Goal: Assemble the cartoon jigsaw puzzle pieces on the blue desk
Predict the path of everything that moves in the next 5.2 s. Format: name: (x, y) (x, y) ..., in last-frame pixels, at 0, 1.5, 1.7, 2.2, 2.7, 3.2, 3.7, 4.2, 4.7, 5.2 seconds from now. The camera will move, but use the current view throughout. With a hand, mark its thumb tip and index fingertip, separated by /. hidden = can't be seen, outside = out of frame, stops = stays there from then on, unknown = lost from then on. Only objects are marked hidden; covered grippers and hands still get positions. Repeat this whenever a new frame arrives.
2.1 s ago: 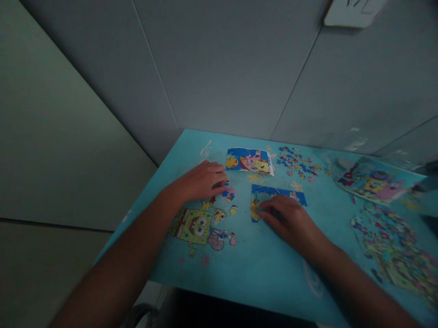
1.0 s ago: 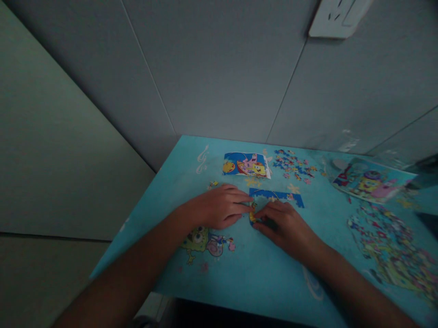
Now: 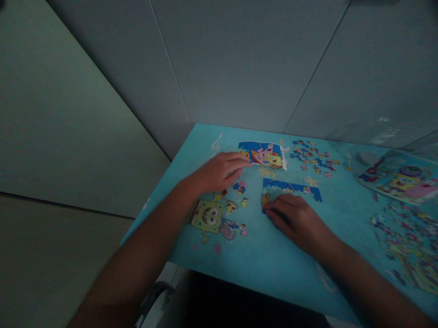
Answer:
yellow puzzle piece: hidden hidden hidden (274, 200) (267, 206) (266, 207) (267, 205) (268, 205) (267, 205) hidden
left hand: (242, 172)/(252, 168) (240, 181)/(239, 178) (243, 177)/(241, 177) (267, 205)/(270, 202) (259, 215)/(263, 217) (258, 216)/(262, 217) (257, 216)/(263, 216) (254, 202)/(262, 200) (225, 161)/(216, 167) (229, 165)/(219, 171)
right hand: (270, 213)/(264, 211) (286, 198)/(280, 196) (277, 201)/(272, 201) (277, 204)/(271, 197) (276, 210)/(270, 210) (273, 211)/(268, 209) (277, 206)/(269, 208) (279, 206)/(270, 205) (277, 206)/(269, 205) (268, 212)/(260, 211)

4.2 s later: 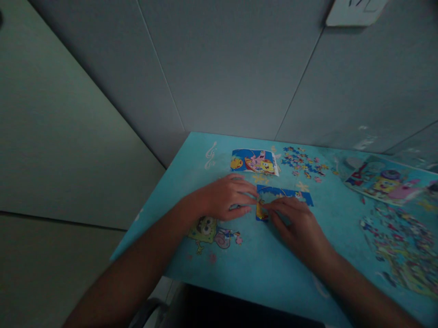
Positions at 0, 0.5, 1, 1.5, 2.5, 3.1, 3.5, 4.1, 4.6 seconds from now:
pink puzzle piece: (239, 240) (239, 240) (239, 240) hidden hidden (244, 232) stops
left hand: (248, 209)/(256, 207) (219, 169)/(211, 175) (224, 173)/(214, 178) (226, 175)/(217, 180) (218, 166)/(210, 171) stops
right hand: (272, 212)/(264, 211) (271, 212)/(263, 211) (263, 218)/(255, 218) (239, 246)/(234, 240) (248, 237)/(240, 235) (249, 235)/(239, 229) (250, 234)/(239, 228) (249, 234)/(238, 228) (250, 233)/(242, 231)

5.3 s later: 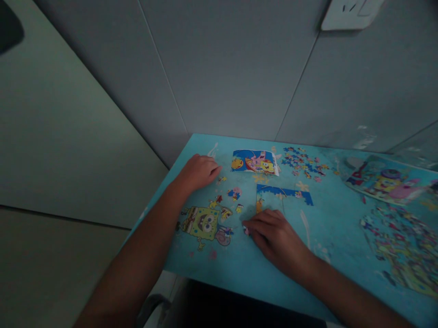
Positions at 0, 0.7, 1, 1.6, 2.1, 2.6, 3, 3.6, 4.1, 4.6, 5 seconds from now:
left hand: (220, 169)/(212, 175) (221, 170)/(212, 175) (221, 170)/(213, 175) (221, 170)/(212, 175) (221, 171)/(213, 175) (221, 171)/(213, 175) (221, 171)/(213, 176) (221, 171)/(212, 176) (221, 172)/(213, 176) (224, 180)/(224, 174) (224, 181)/(224, 178)
right hand: (251, 232)/(242, 230) (248, 242)/(234, 234) (249, 240)/(236, 236) (248, 232)/(243, 230) (247, 233)/(245, 232) (247, 233)/(245, 230) stops

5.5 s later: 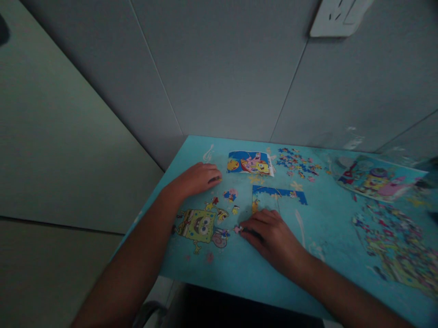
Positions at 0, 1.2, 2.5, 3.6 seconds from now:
right hand: (243, 235)/(239, 230) (238, 210)/(237, 201) (308, 206)/(303, 205) (328, 191)/(322, 191)

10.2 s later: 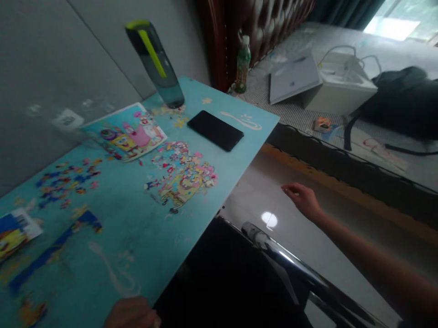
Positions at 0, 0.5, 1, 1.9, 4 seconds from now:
yellow and pink puzzle piece: (283, 189) (177, 185) (140, 231) outside hidden
right hand: (286, 190)/(283, 190) (184, 193)/(183, 182) (180, 176)/(180, 168) outside (101, 226)/(110, 214)

